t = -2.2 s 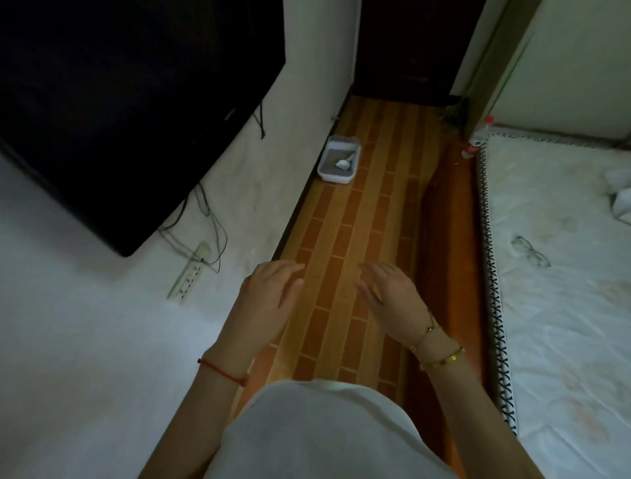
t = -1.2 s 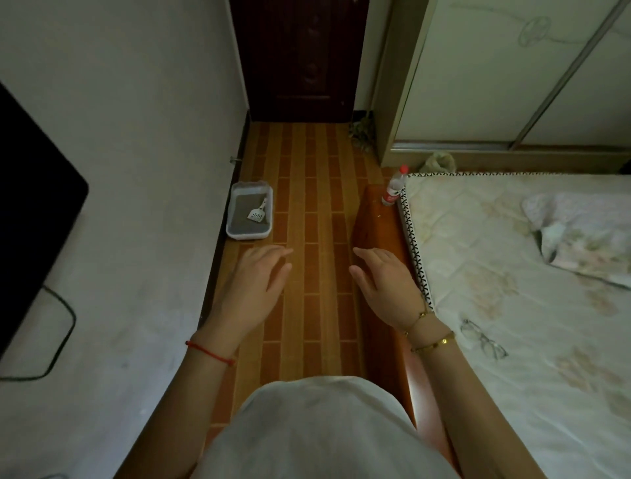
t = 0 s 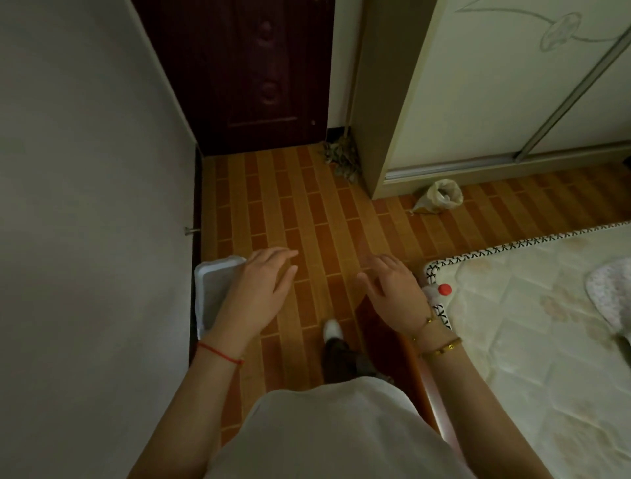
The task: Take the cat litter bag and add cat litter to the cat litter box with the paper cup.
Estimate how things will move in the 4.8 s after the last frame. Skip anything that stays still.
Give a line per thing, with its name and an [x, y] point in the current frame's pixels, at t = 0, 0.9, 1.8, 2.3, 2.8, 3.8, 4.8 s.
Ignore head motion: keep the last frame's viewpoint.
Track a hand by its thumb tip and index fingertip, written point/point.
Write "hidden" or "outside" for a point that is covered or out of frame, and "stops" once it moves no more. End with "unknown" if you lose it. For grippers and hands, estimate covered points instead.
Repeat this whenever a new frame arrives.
yellow cat litter bag: [441, 197] [441, 197] [441, 197] [441, 197] [441, 197] [444, 196] [479, 152]
patterned paper cup: [446, 196] [446, 196] [446, 196] [446, 196] [446, 196] [445, 194] [480, 152]
left hand: [294, 266]/[298, 251] [346, 89]/[348, 89] [442, 58]/[446, 63] [485, 75]/[484, 82] [496, 97]/[492, 105] [441, 188]/[431, 190] [466, 140]/[461, 145]
right hand: [359, 273]/[363, 264] [394, 103]/[397, 104] [470, 79]/[473, 87] [518, 93]/[515, 101] [532, 106]/[529, 116] [460, 196]/[462, 200] [506, 149]/[506, 154]

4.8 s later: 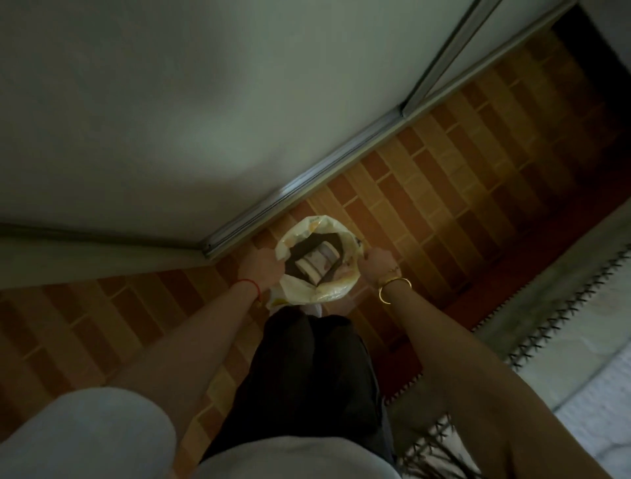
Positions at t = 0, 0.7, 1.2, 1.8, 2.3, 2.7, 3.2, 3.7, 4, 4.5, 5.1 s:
yellow cat litter bag: [317, 261] [224, 343] outside outside outside outside outside outside outside outside outside
patterned paper cup: [318, 261] [226, 345] outside outside outside outside outside outside outside outside outside
left hand: [281, 261]/[276, 268] [170, 382]/[174, 384] outside outside outside outside outside outside outside outside outside
right hand: [360, 258]/[364, 269] [273, 312]/[288, 328] [92, 477]/outside outside outside outside outside outside outside outside outside

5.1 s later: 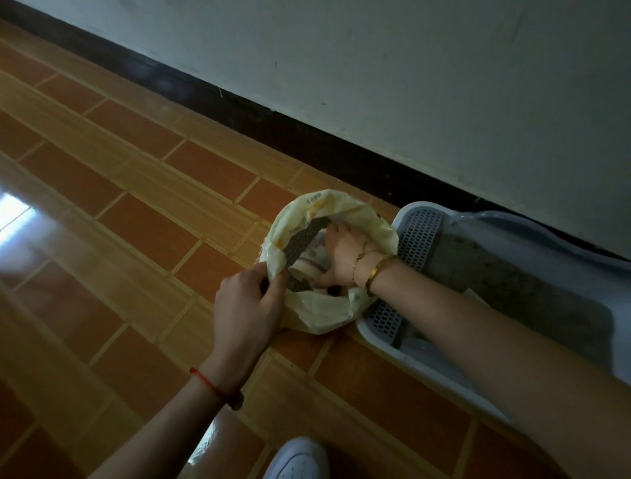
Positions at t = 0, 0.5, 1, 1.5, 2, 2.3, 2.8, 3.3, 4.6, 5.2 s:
yellow cat litter bag: [327, 261] [327, 260] [335, 264] [334, 264] [340, 266] [346, 266] [347, 266] [345, 266] stops
patterned paper cup: [315, 259] [310, 243] [317, 267] [341, 251] [394, 229] [473, 235] [499, 260] [512, 227] [335, 271] [391, 238]
left hand: [285, 266]/[288, 292] [286, 269]/[283, 296] [301, 271]/[294, 301] [307, 273]/[297, 295] [313, 267]/[305, 296] [322, 273]/[306, 291] [325, 274]/[309, 297] [322, 273]/[305, 300] [320, 279]/[306, 303] [318, 274]/[306, 302]
right hand: [310, 282]/[330, 231] [304, 269]/[325, 209] [303, 292]/[329, 242] [333, 280]/[356, 219] [396, 247]/[405, 231] [472, 247]/[466, 246] [478, 295]/[533, 234] [479, 262]/[555, 202] [325, 298]/[344, 243] [399, 252]/[397, 249]

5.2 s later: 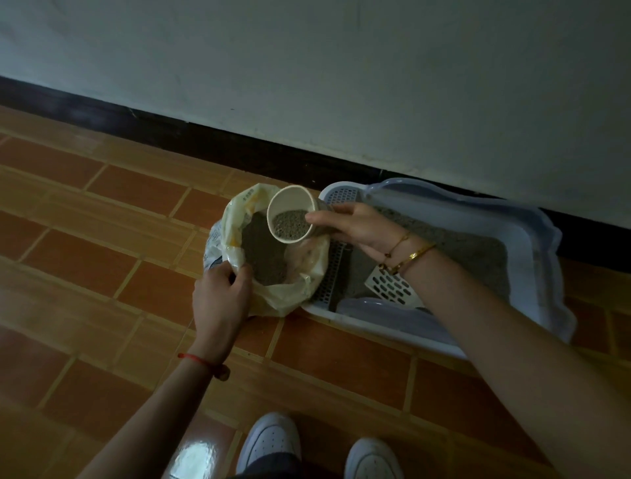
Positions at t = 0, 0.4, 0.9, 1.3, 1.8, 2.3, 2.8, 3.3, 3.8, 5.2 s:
patterned paper cup: [298, 213] [364, 204] [417, 224] [461, 194] [374, 179] [264, 244] [259, 256] [275, 247] [351, 196] [268, 231]
right hand: [307, 224]/[311, 224] [371, 213]/[373, 216] [402, 252]/[437, 204] [448, 226]/[490, 168] [363, 218]/[397, 146] [266, 273]/[262, 207] [256, 282]/[254, 231] [272, 264]/[287, 219] [356, 205]/[372, 183] [269, 257]/[268, 191]

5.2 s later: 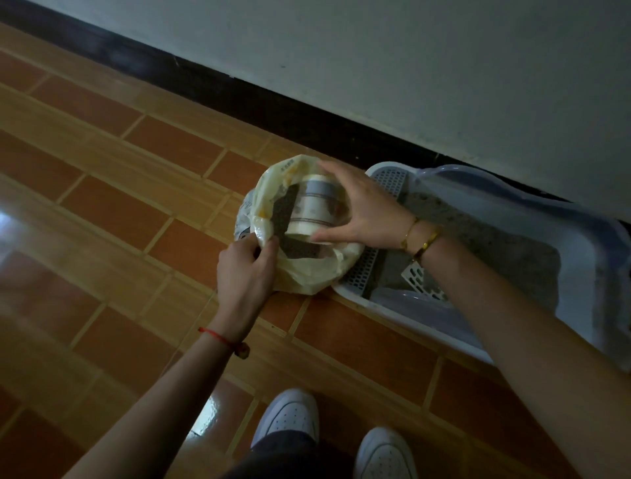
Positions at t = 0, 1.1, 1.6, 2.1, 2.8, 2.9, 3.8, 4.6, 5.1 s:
yellow cat litter bag: [303, 224] [272, 191] outside hidden hidden hidden hidden hidden hidden
patterned paper cup: [314, 206] [273, 205] [217, 12] hidden hidden hidden hidden hidden hidden
left hand: [275, 232]/[271, 260] [218, 189]/[227, 208] outside unknown
right hand: [312, 234]/[318, 163] [294, 145]/[301, 144] outside unknown

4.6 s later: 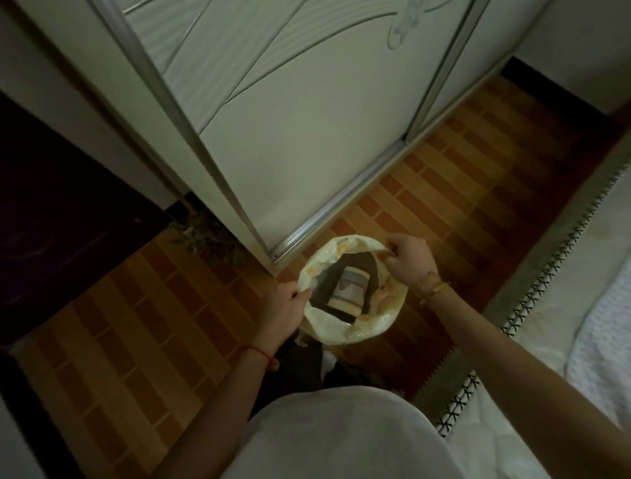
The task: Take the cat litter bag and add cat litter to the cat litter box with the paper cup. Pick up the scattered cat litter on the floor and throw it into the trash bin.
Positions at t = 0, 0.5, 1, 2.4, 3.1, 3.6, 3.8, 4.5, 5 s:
yellow cat litter bag: [351, 289] [340, 250] [340, 247] [331, 255] stops
patterned paper cup: [349, 291] [341, 235] [342, 234] [333, 251] [333, 251] [333, 251] [333, 251] [333, 251] hidden
left hand: [311, 290]/[310, 304] [311, 230]/[307, 239] [319, 229]/[318, 235] [319, 239]/[319, 244] [308, 180]/[310, 181] [268, 176]/[278, 171] [256, 184]/[267, 179] [208, 442]/[201, 406] outside
right hand: [387, 255]/[390, 260] [375, 215]/[375, 213] [367, 217]/[367, 218] [354, 226]/[355, 227] [368, 179]/[365, 177] [351, 166]/[350, 166] [351, 167]/[347, 165] [268, 288]/[254, 281] outside

